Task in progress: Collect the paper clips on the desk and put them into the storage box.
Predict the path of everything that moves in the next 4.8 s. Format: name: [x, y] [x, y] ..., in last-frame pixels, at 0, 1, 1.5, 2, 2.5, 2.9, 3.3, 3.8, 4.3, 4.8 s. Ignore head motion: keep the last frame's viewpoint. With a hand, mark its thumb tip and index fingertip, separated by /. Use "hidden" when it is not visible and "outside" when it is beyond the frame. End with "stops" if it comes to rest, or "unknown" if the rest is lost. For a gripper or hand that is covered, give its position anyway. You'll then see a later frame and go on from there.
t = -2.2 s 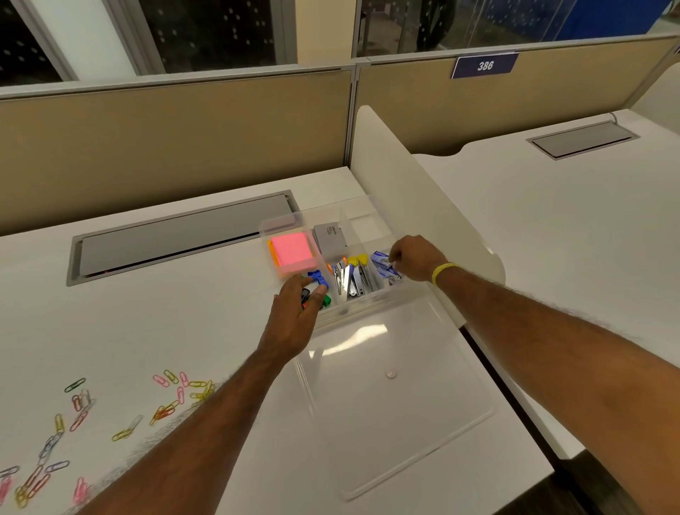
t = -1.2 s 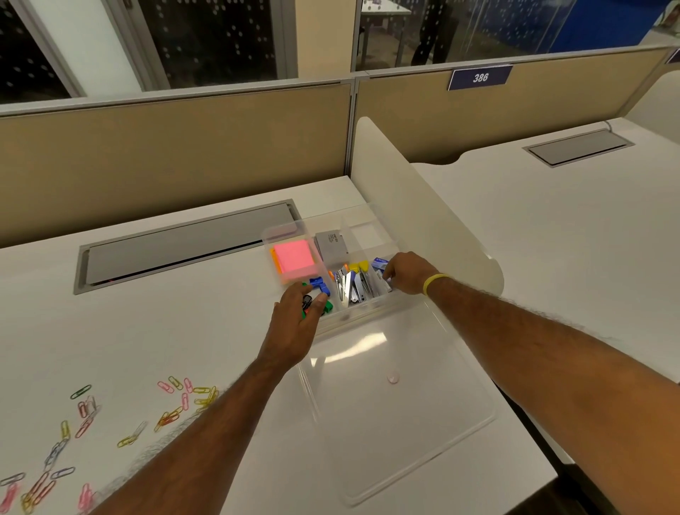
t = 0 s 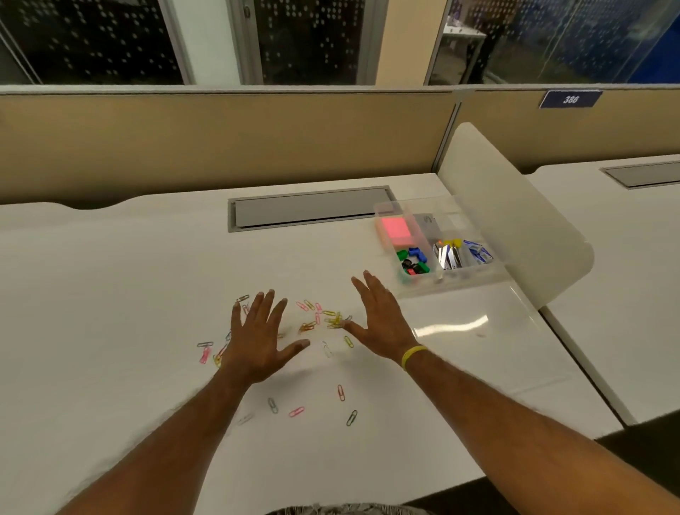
large bunch of colored paper clips: [310, 321] [276, 332] [281, 344] [280, 344] [276, 348] [280, 347] [274, 353] [275, 374] [277, 371] [277, 367]
left hand: [304, 339]/[281, 299] [288, 388]/[262, 340] [239, 424]/[221, 363] [273, 388]/[253, 348] [259, 358]/[223, 323] [268, 333]/[237, 292] [270, 365]/[263, 309] [276, 419]/[271, 342] [275, 381]/[269, 345] [265, 387]/[262, 365]
right hand: [339, 323]/[354, 279] [292, 376]/[295, 335] [359, 428]/[354, 382] [294, 389]/[297, 368] [276, 395]/[292, 339] [299, 334]/[316, 295] [281, 365]/[284, 314] [290, 414]/[282, 339] [283, 376]/[280, 343] [289, 388]/[288, 353]

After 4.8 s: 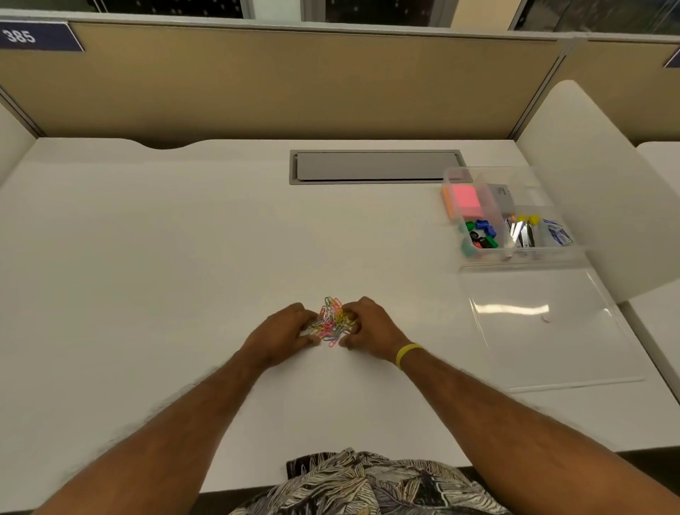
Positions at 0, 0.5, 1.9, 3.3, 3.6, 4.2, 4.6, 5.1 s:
large bunch of colored paper clips: [331, 322] [328, 327] [331, 311] [424, 290] [479, 273] [564, 182] [537, 199] [537, 199]
left hand: [320, 338]/[317, 317] [332, 343]/[324, 304] [318, 294]/[333, 292] [424, 259]/[448, 270] [494, 246]/[506, 248] [592, 153]/[588, 174] [569, 117]/[557, 148] [560, 172]/[526, 165]
right hand: [343, 343]/[343, 310] [328, 341]/[328, 300] [331, 305]/[328, 297] [437, 280]/[432, 270] [494, 258]/[482, 247] [597, 152]/[561, 161] [601, 141]/[566, 160] [549, 181]/[552, 175]

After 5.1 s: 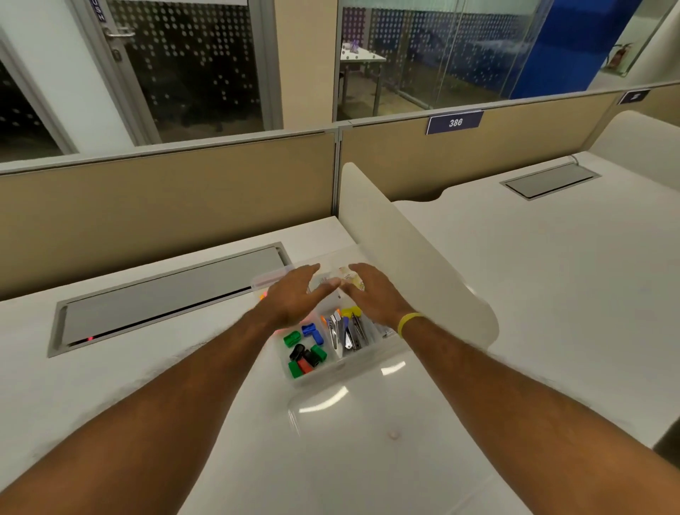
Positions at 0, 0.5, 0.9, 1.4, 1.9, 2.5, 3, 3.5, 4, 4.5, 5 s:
left hand: [336, 278]/[320, 265] [229, 427]/[217, 356] outside/[113, 471] outside outside outside outside outside outside outside outside
right hand: [340, 281]/[350, 267] [271, 391]/[285, 336] [192, 510]/[214, 429] outside outside outside outside outside outside outside outside

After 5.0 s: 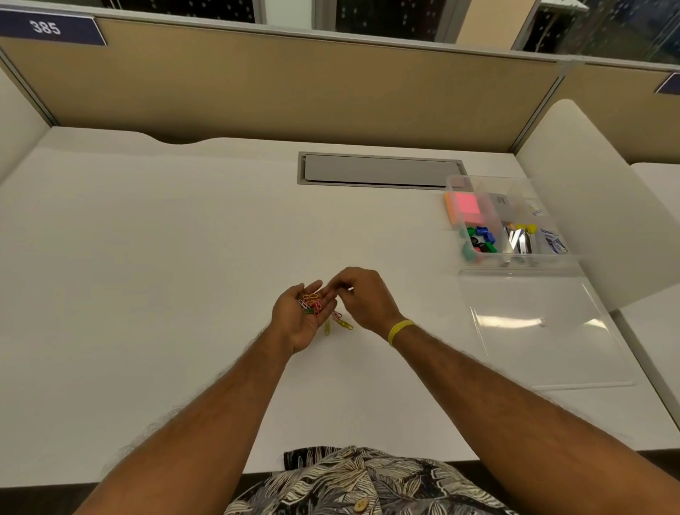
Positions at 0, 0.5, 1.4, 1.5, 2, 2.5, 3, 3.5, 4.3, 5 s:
small bunch of colored paper clips: [312, 304] [284, 309] [302, 313] [303, 313] [286, 317] [288, 317] [296, 317] [285, 316] [354, 300] [483, 254]
left hand: [305, 288]/[324, 286] [277, 290]/[295, 294] [297, 293]/[316, 297] [299, 296]/[318, 297] [282, 300]/[298, 302] [283, 299]/[300, 302] [289, 299]/[306, 302] [279, 299]/[296, 302] [358, 279]/[374, 286] [550, 248]/[554, 251]
right hand: [341, 289]/[327, 288] [325, 326]/[335, 317] [314, 305]/[313, 303] [316, 303]/[310, 300] [331, 335]/[335, 323] [335, 327]/[334, 328] [324, 302]/[324, 301] [329, 329]/[330, 331] [389, 287]/[381, 283] [528, 262]/[501, 255]

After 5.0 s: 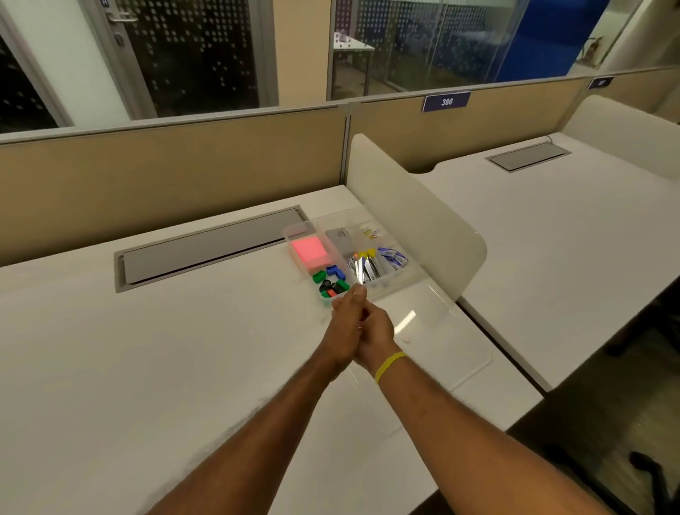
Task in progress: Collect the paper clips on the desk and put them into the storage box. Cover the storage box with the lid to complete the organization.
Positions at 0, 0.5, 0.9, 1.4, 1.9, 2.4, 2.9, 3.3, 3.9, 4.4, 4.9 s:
small bunch of colored paper clips: [331, 299] [388, 246] [384, 221] [368, 231] stops
clear plastic lid: [409, 345] [409, 345] [409, 345] [409, 345] [409, 345] [409, 345] [409, 345] [409, 345] [409, 345] [406, 354] [406, 376]
left hand: [362, 290]/[371, 287] [333, 228]/[336, 224] [316, 214]/[319, 215] [326, 219]/[316, 220] [324, 250]/[307, 243] [318, 306]/[296, 288] [327, 386]/[304, 340] [330, 411]/[312, 357] [356, 393]/[341, 341] [355, 404]/[340, 348] [340, 424]/[338, 360]
right hand: [360, 301]/[339, 300] [415, 221]/[384, 229] [399, 190]/[378, 205] [375, 193]/[367, 200] [372, 217]/[375, 214] [365, 271]/[372, 256] [367, 356]/[380, 317] [381, 393]/[394, 351] [435, 340]/[457, 315] [456, 329]/[465, 328] [458, 312]/[457, 320]

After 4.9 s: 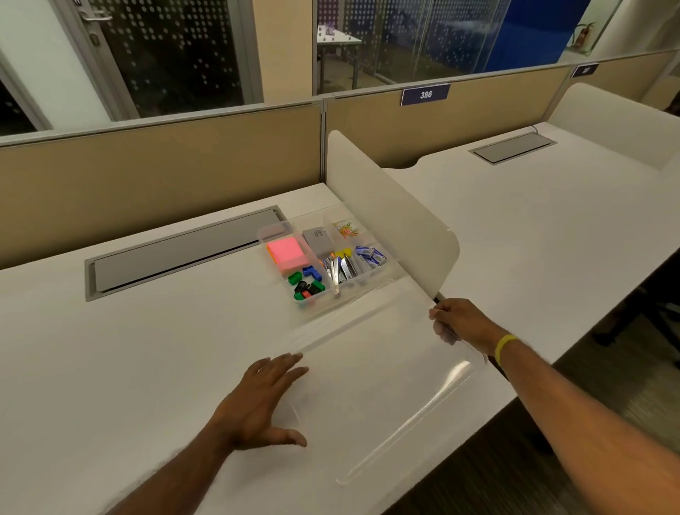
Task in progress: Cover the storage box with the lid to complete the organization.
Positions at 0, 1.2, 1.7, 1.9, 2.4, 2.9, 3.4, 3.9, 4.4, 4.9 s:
clear plastic lid: [377, 377] [322, 260] [328, 248] stops
left hand: [307, 429]/[307, 364] [260, 281]/[250, 267] [276, 264]/[270, 257] [279, 265]/[277, 259] [279, 268]/[275, 262] [302, 267]/[271, 250] [309, 264]/[272, 255] [298, 242]/[260, 226] [296, 244]/[261, 229] [290, 237]/[267, 223]
right hand: [431, 311]/[430, 318] [376, 242]/[370, 232] [370, 231]/[374, 217] [370, 236]/[375, 221] [368, 238]/[373, 223] [357, 240]/[367, 222] [354, 241]/[365, 226] [326, 220]/[336, 202] stops

